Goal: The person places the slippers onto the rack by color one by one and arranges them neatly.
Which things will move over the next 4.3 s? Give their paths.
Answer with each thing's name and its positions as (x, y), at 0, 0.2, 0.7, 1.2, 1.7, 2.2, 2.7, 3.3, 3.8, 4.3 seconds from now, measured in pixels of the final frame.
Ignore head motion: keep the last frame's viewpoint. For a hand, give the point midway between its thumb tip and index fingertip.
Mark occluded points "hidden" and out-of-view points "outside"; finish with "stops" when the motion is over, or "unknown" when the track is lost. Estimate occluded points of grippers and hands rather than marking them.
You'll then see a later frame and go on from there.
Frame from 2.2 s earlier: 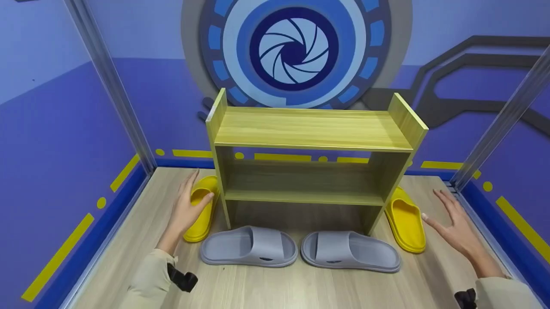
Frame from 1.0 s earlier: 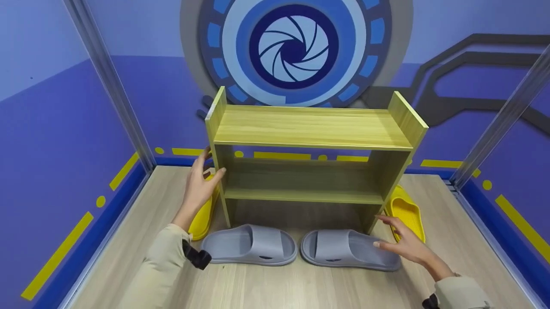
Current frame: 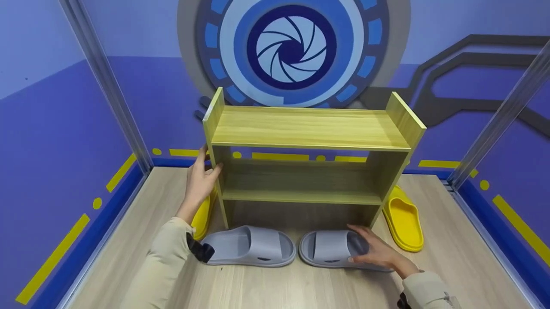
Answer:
gray slipper: (348, 250) (348, 250) (348, 250) (348, 251) (347, 247) (348, 245) (351, 243) (352, 240) (358, 232) (360, 229)
right hand: (352, 245) (351, 247) (352, 249) (351, 250) (350, 247) (353, 246) (356, 244) (359, 240) (363, 232) (367, 228)

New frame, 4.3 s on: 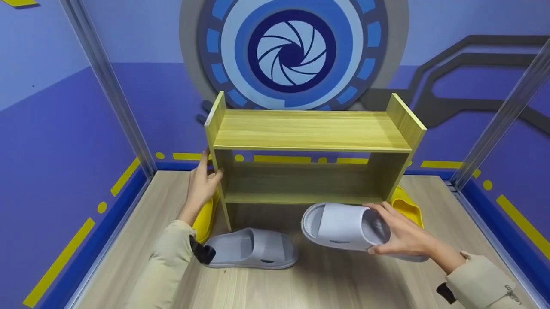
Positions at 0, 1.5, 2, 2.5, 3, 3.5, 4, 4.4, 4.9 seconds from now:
gray slipper: (362, 230) (374, 187) (372, 173) (372, 154) (365, 140) (361, 139) (355, 138) (350, 132) (349, 127)
right hand: (369, 230) (386, 189) (386, 173) (383, 152) (370, 132) (367, 130) (358, 128) (353, 122) (352, 116)

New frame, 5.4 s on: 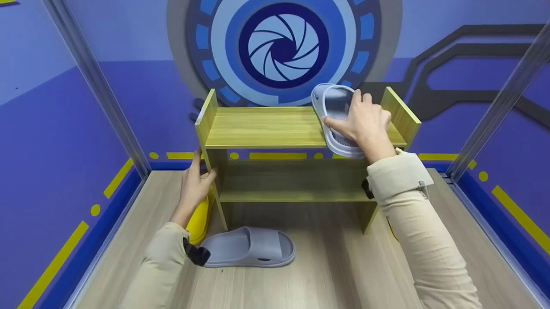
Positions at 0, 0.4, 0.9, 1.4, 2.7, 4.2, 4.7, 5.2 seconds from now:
left hand: (213, 160) (213, 160) (213, 160) (213, 160) (217, 173) (246, 250) (244, 249) (241, 251)
right hand: (344, 109) (346, 107) (400, 87) (419, 120) (388, 177) stops

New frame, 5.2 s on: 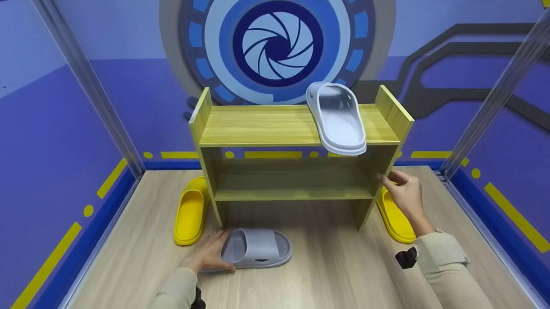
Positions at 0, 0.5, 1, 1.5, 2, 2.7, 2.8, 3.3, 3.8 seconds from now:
gray slipper: (243, 251) (244, 251) (245, 251) (249, 247) (253, 241) (259, 235) (259, 234) (262, 228) (266, 221)
left hand: (236, 251) (235, 252) (236, 250) (241, 247) (244, 242) (250, 235) (250, 235) (254, 228) (257, 221)

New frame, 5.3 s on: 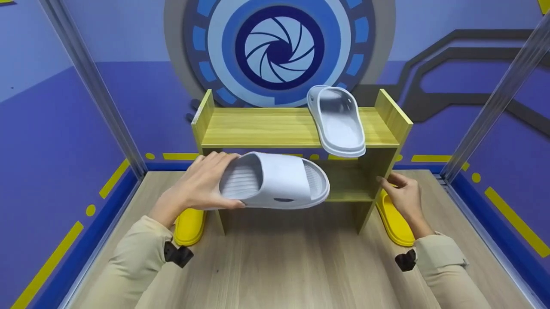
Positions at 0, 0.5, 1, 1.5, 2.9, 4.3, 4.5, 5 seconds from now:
gray slipper: (258, 182) (254, 162) (254, 150) (256, 137) (259, 130) (275, 128) (276, 126) (278, 123)
left hand: (247, 183) (240, 165) (241, 153) (247, 144) (241, 143) (266, 153) (269, 150) (272, 147)

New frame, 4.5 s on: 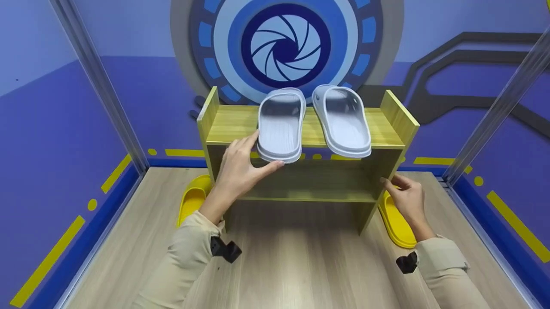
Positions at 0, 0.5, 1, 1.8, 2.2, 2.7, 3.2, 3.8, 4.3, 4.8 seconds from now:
left hand: (274, 149) (278, 145) (274, 147) (247, 163) (239, 175) (233, 198) (225, 211) (207, 215) (195, 215) (193, 222)

